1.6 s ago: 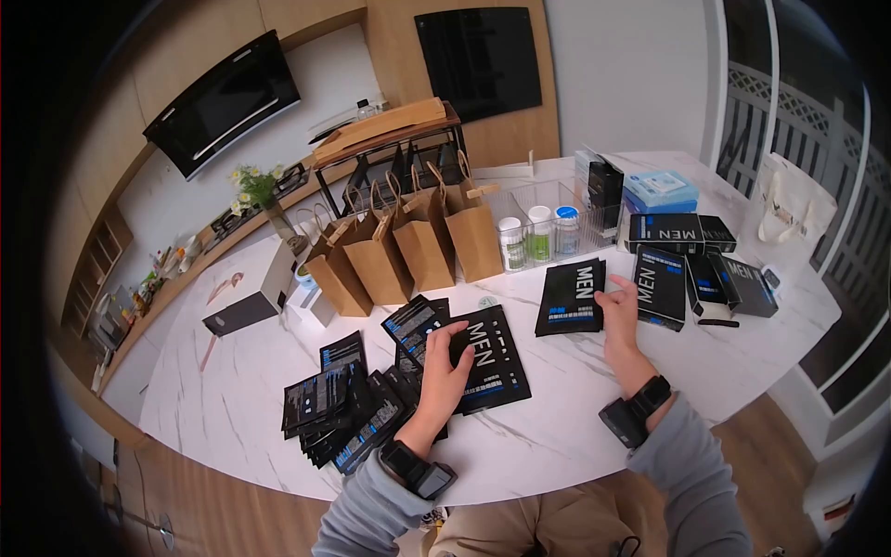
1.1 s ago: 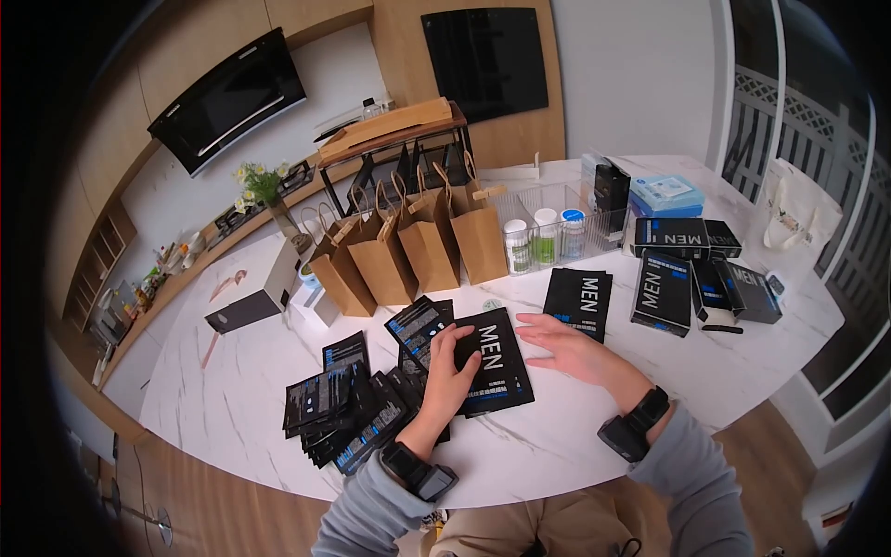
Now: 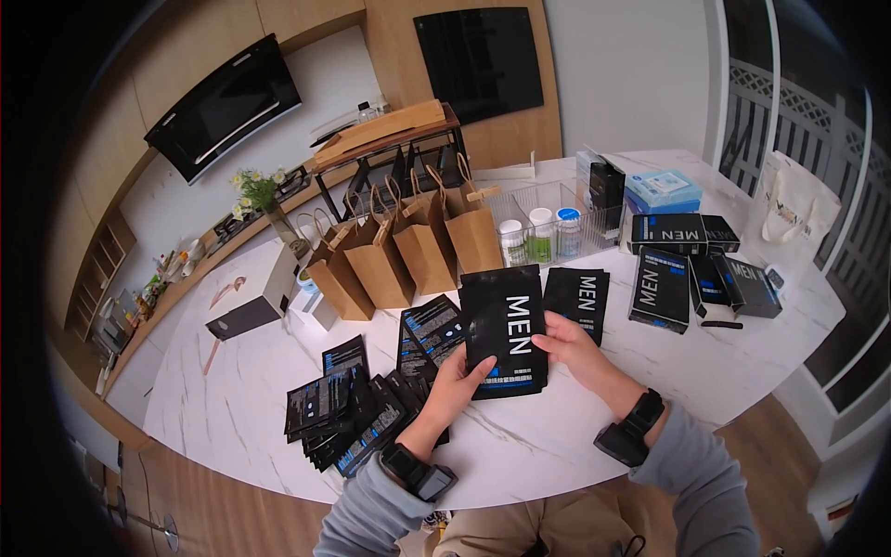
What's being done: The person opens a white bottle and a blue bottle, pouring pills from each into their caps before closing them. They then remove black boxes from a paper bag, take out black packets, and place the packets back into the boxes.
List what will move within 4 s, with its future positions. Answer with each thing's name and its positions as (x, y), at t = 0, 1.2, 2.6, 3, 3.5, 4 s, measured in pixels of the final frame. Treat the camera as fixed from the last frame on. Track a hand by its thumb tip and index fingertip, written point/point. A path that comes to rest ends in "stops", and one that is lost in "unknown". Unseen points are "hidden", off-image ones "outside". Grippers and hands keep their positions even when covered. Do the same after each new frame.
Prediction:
left hand: (494, 361)/(492, 341) (475, 351)/(480, 344) (496, 363)/(458, 313) (496, 362)/(454, 312) (474, 350)/(452, 315) (479, 349)/(459, 316)
right hand: (532, 338)/(522, 317) (533, 337)/(521, 335) (546, 321)/(534, 314) (542, 325)/(531, 315) (530, 343)/(522, 330) (531, 344)/(522, 332)

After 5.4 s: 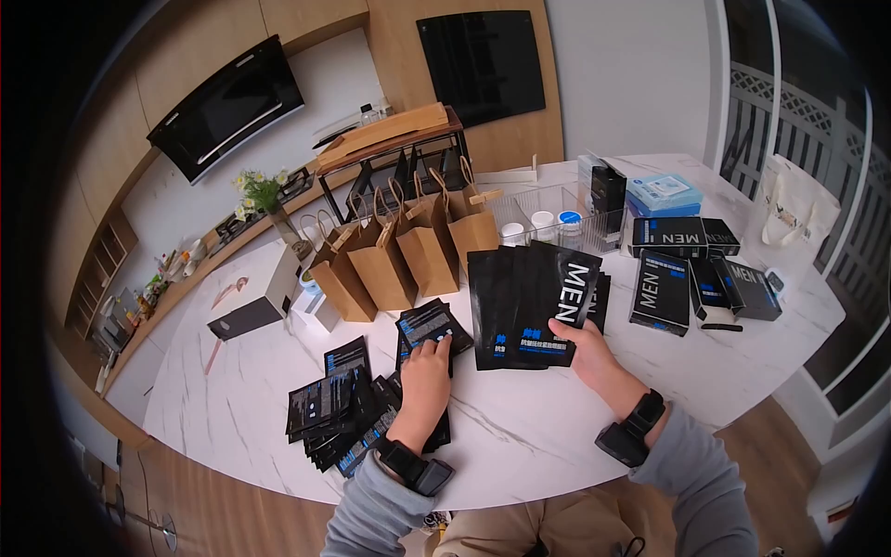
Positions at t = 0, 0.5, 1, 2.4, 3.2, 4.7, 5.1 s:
stack of black MEN packets: (530, 306) (535, 304) (533, 303) (515, 315) (523, 320) (513, 322) (513, 353)
single black MEN packet: (434, 330) (446, 325) (476, 301) hidden hidden hidden hidden
left hand: (440, 365)/(446, 340) (438, 334)/(434, 335) (466, 345)/(471, 329) (490, 356)/(477, 358) (485, 355)/(498, 371) (496, 362)/(482, 329) (506, 387)/(506, 362)
right hand: (551, 322)/(551, 312) (552, 320)/(557, 309) (554, 319)/(550, 308) (544, 329)/(547, 323) (549, 327)/(546, 321) (539, 342)/(535, 321) (522, 373)/(519, 350)

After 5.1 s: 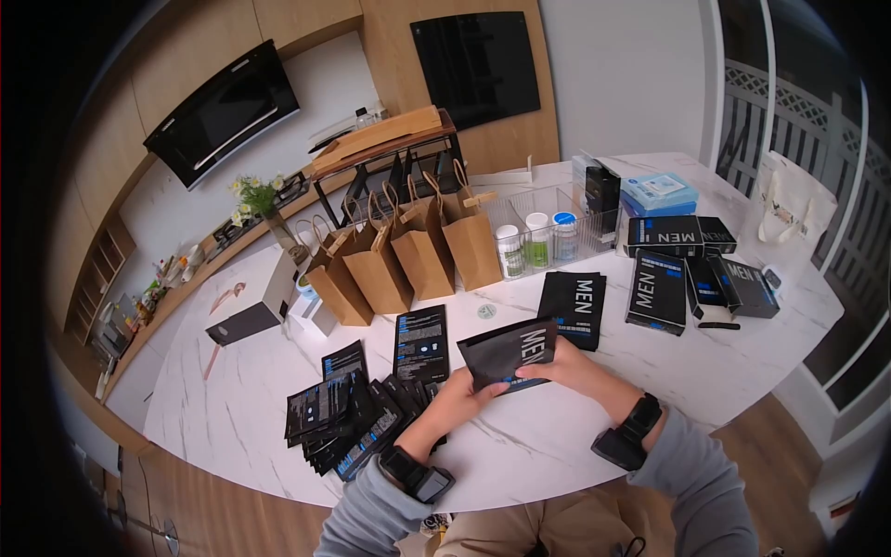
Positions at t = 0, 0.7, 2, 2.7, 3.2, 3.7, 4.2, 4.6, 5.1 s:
stack of black MEN packets: (508, 355) (476, 321) (514, 314) (502, 344) (503, 337) (507, 334) (515, 335) (513, 337) (507, 346)
smaller stack of black MEN packets: (572, 308) (568, 308) (523, 328) hidden hidden hidden hidden hidden hidden
left hand: (502, 390)/(502, 364) (469, 352)/(451, 329) (489, 365)/(455, 320) (495, 371)/(475, 332) (497, 379)/(487, 349) (506, 376)/(492, 350) (503, 377)/(490, 346) (506, 375)/(495, 352) (503, 375)/(517, 391)
right hand: (517, 375)/(514, 353) (567, 327)/(570, 298) (539, 336)/(540, 310) (517, 368)/(518, 333) (519, 372)/(516, 352) (519, 373)/(510, 352) (521, 359)/(513, 357) (521, 353)/(510, 361) (520, 363)/(513, 377)

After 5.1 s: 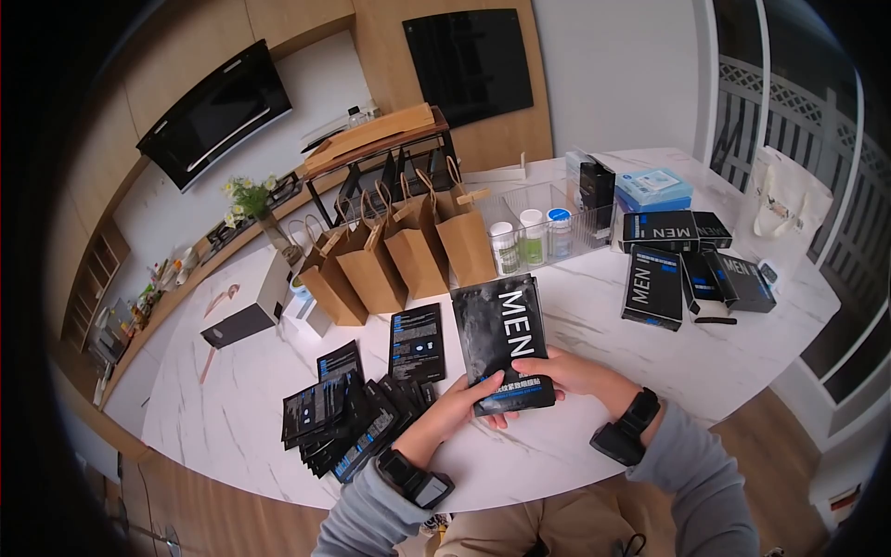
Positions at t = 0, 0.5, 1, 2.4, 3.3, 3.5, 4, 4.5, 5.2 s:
stack of black MEN packets: (503, 344) (485, 337) (489, 339) (487, 340) (404, 324) (405, 324) (472, 334) (539, 384) (531, 417)
black MEN box with open flap: (745, 281) (745, 281) (745, 281) (747, 265) (568, 297) (556, 315) (485, 367) stops
black MEN box: (653, 287) (653, 287) (662, 285) (632, 285) stops
left hand: (499, 373)/(513, 389) (487, 359)/(500, 371) (487, 359)/(496, 368) (488, 363)/(497, 370) (419, 341)/(436, 343) (423, 342)/(437, 340) (475, 366)/(476, 356) (513, 408)/(512, 407) (506, 437)/(501, 441)
right hand: (516, 361)/(509, 374) (527, 329)/(512, 334) (621, 285)/(638, 264) (728, 280)/(738, 265) (624, 280)/(615, 263) (611, 289)/(610, 271) (564, 320)/(559, 303) (588, 312)/(546, 312) (554, 403)/(545, 398)

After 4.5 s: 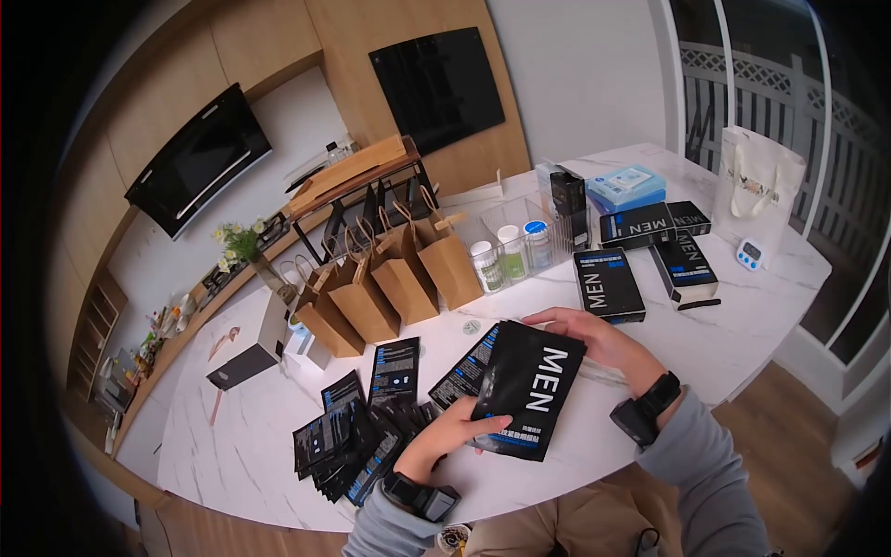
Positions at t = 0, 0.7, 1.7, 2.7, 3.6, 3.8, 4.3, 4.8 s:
stack of black MEN packets: (529, 390) (527, 423) (549, 293) (558, 279) (540, 312) (541, 315) (550, 321) (550, 331)
black MEN box with open flap: (468, 373) (468, 373) (483, 376) (426, 388) (466, 371) (464, 370) (466, 372) (464, 377)
left hand: (507, 415)/(508, 415) (503, 444)/(501, 449) (498, 412)/(463, 353) (474, 405)/(382, 364) (483, 403)/(453, 355) (481, 400)/(450, 352) (477, 403)/(451, 350) (469, 416)/(453, 359)
right hand: (566, 317)/(528, 322) (547, 406)/(539, 404) (572, 303)/(574, 304) (586, 290)/(584, 292) (564, 312)/(566, 319) (564, 313)/(567, 319) (573, 319)/(572, 319) (571, 332)/(569, 327)

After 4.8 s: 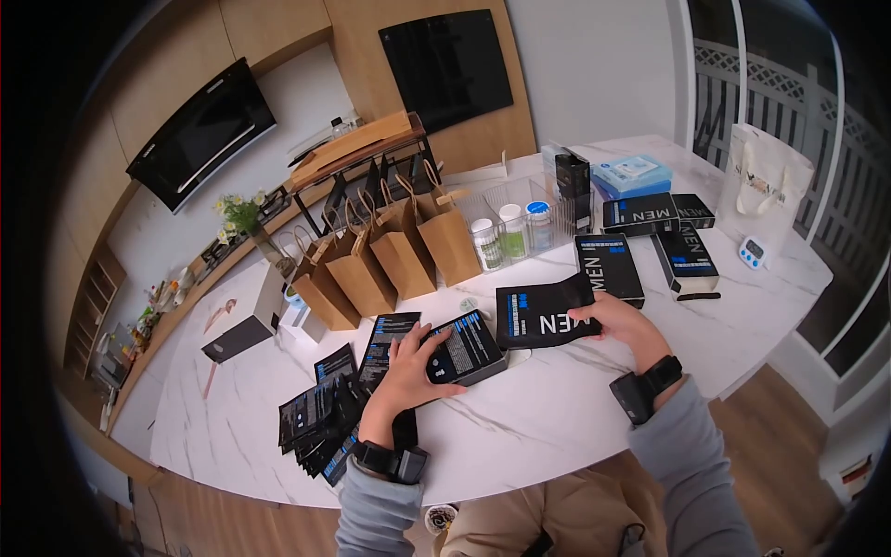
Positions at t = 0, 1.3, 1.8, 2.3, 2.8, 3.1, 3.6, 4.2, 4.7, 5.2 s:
stack of black MEN packets: (547, 312) (547, 329) (543, 333) (541, 342) (530, 344) (534, 346) hidden hidden hidden hidden
black MEN box with open flap: (458, 352) (443, 359) (442, 363) (443, 370) (445, 369) (451, 370) (518, 353) (518, 358) (490, 323) (513, 313)
left hand: (462, 394)/(448, 334) (503, 356)/(494, 328) (501, 343)/(485, 319) (497, 347)/(487, 320) (478, 338)/(465, 313) (414, 344)/(393, 347) (470, 339)/(455, 351) (500, 346)/(502, 350) (462, 320)/(468, 318) (519, 372)/(470, 302)
right hand: (569, 314)/(566, 309) (568, 324)/(568, 320) (565, 331)/(568, 328) (561, 342)/(563, 341) (547, 328)/(546, 331) (559, 324)/(560, 327) (555, 314)/(546, 312) (555, 304)/(544, 298) (521, 343)/(513, 313) (537, 316)/(533, 307)

